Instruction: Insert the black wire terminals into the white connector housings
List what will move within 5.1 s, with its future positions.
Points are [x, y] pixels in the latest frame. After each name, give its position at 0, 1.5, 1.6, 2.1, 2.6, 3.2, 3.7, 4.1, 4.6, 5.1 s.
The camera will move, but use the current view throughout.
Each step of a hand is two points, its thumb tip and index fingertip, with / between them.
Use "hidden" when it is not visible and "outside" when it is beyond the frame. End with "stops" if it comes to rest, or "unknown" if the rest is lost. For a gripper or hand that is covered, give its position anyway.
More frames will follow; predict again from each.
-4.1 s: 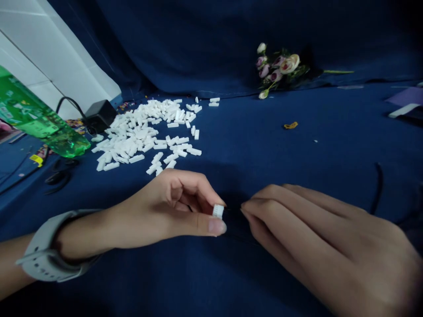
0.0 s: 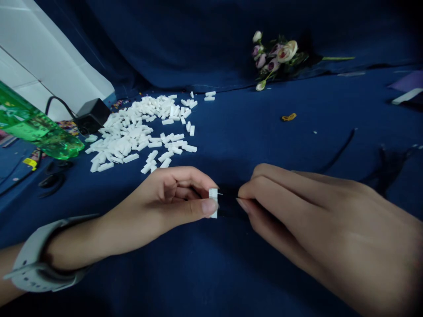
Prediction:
white connector housing with black wires attached: [213, 202] [211, 205] [211, 206] [214, 211] [215, 213] [212, 205] [215, 210] [216, 213] [220, 217] [221, 218]
black wire with metal terminal: [233, 197] [232, 200] [233, 200] [230, 204] [230, 205] [233, 209] [230, 206] [229, 209] [228, 211] [228, 217]
left hand: [222, 203]/[222, 197] [220, 202]/[218, 200] [221, 204]/[219, 201] [223, 213]/[221, 206] [223, 216]/[222, 210] [218, 212]/[216, 198] [221, 214]/[222, 207] [223, 215]/[222, 210] [225, 223]/[224, 221] [226, 223]/[224, 219]
right hand: [259, 200]/[252, 213] [250, 200]/[251, 220] [248, 200]/[250, 219] [254, 207]/[248, 224] [246, 207]/[250, 228] [253, 211]/[250, 226] [250, 210]/[251, 230] [242, 213]/[250, 227] [251, 219]/[262, 240] [253, 226]/[256, 243]

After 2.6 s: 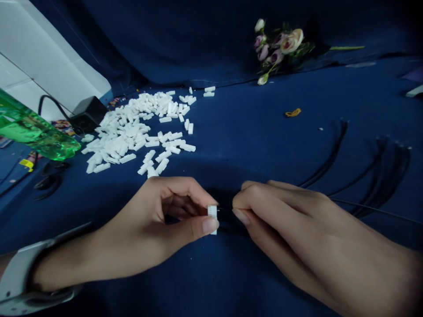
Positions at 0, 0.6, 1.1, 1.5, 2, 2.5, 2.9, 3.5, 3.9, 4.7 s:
white connector housing with black wires attached: [213, 218] [209, 210] [213, 214] [214, 218] [218, 222] [219, 224] [216, 220] [217, 221] [218, 221] [213, 218]
black wire with metal terminal: [229, 209] [232, 213] [229, 209] [228, 212] [227, 215] [227, 221] [230, 217] [228, 219] [227, 220] [229, 217]
left hand: [221, 221]/[220, 215] [216, 217]/[214, 203] [219, 218]/[221, 212] [222, 220]/[220, 215] [224, 228]/[223, 226] [224, 229]/[223, 224] [224, 220]/[220, 217] [225, 225]/[222, 219] [223, 227]/[222, 221] [219, 220]/[219, 217]
right hand: [246, 211]/[251, 234] [254, 216]/[251, 232] [250, 215]/[251, 235] [241, 218]/[250, 232] [251, 224]/[263, 248] [254, 231]/[256, 250] [254, 226]/[247, 237] [252, 226]/[235, 227] [254, 222]/[258, 243] [246, 220]/[256, 243]

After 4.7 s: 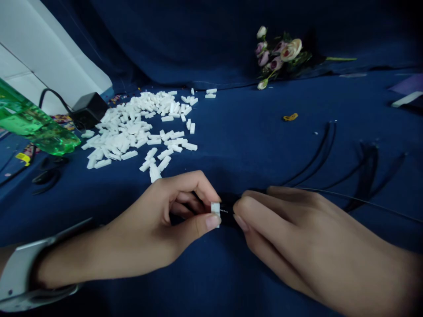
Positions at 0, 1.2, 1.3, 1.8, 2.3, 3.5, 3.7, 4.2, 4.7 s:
black wire with metal terminal: [231, 213] [226, 210] [225, 211] [229, 206] [229, 208] [225, 214] [225, 216] [223, 215] [221, 215]
left hand: [222, 215]/[221, 213] [221, 212]/[222, 209] [220, 214]/[223, 211] [219, 208]/[223, 209] [221, 213]/[225, 215] [221, 205]/[217, 200] [221, 208]/[217, 201] [221, 211]/[218, 201] [223, 211]/[218, 203]
right hand: [247, 216]/[256, 237] [255, 211]/[249, 229] [254, 213]/[249, 232] [247, 214]/[238, 215] [242, 214]/[243, 212] [246, 215]/[230, 214] [246, 214]/[234, 219] [245, 214]/[235, 221] [251, 221]/[235, 232]

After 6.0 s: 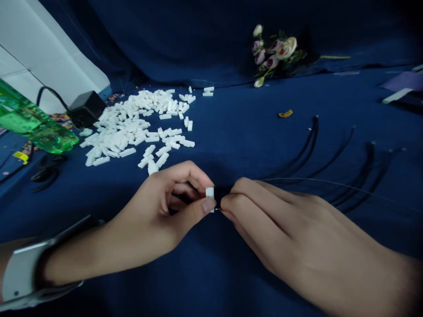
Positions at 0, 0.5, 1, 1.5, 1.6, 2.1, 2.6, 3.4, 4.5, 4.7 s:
white connector housing with black wires attached: [210, 196] [210, 195] [213, 195] [206, 181] [203, 178] [207, 183] stops
black wire with metal terminal: [220, 210] [222, 210] [214, 244] [252, 154] [241, 166] [227, 193] [223, 195] stops
left hand: [218, 198]/[214, 197] [217, 195]/[213, 194] [217, 196]/[222, 190] [212, 179]/[215, 173] [210, 176]/[211, 168] [215, 190]/[211, 170] [215, 194]/[209, 174] [217, 192]/[209, 173] [215, 192]/[211, 176] [215, 192]/[211, 177]
right hand: [238, 214]/[237, 224] [240, 217]/[241, 231] [231, 242]/[224, 252] [263, 165]/[264, 169] [255, 168]/[254, 175] [242, 194]/[235, 198] [257, 200]/[228, 201] [244, 199]/[231, 196] [241, 205]/[230, 198] [242, 206]/[230, 197]

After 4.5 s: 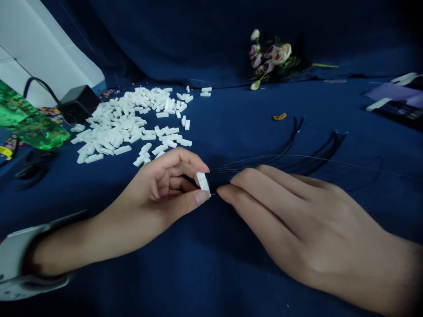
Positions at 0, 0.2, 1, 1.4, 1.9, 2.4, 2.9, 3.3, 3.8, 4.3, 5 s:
white connector housing with black wires attached: [204, 184] [203, 184] [206, 189] [208, 192] [205, 190] [208, 192] [209, 195] [209, 193] [210, 194] [211, 197] [211, 197]
black wire with metal terminal: [217, 194] [216, 194] [218, 199] [218, 204] [222, 197] [218, 201] [217, 205] [215, 203] [219, 202] [222, 203] [225, 188]
left hand: [212, 190]/[208, 175] [212, 191]/[209, 176] [217, 196]/[212, 181] [216, 200]/[218, 185] [214, 196]/[213, 183] [216, 196]/[219, 185] [214, 200]/[219, 189] [216, 199]/[218, 187] [215, 199]/[217, 185] [210, 200]/[217, 191] [212, 204]/[219, 186]
right hand: [238, 204]/[226, 196] [238, 204]/[227, 196] [239, 198]/[225, 205] [234, 200]/[225, 206] [240, 196]/[230, 201] [234, 201]/[226, 203] [234, 201]/[227, 208] [233, 204]/[226, 209] [235, 201]/[232, 210] [247, 201]/[231, 208] [240, 192]/[236, 196]

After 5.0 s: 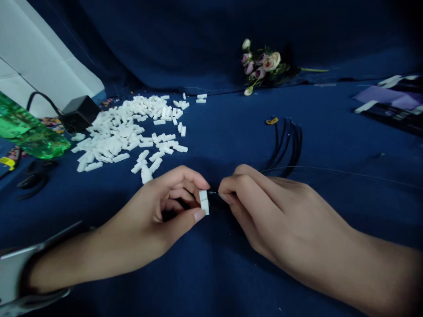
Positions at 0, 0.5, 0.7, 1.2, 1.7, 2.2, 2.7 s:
white connector housing with black wires attached: [204, 202] [206, 207] [207, 208] [209, 213] [211, 227] [210, 219] [210, 212]
black wire with metal terminal: [217, 193] [216, 197] [215, 199] [216, 200] [217, 218] [216, 207] [220, 201]
left hand: [205, 208]/[211, 191] [209, 211]/[214, 200] [211, 212]/[215, 202] [210, 200]/[217, 199] [209, 214]/[216, 217] [211, 210]/[217, 212] [208, 204]/[217, 198]
right hand: [231, 197]/[228, 200] [232, 201]/[229, 206] [233, 200]/[226, 207] [230, 195]/[223, 202] [230, 209]/[228, 223] [228, 207]/[220, 211] [240, 199]/[227, 202]

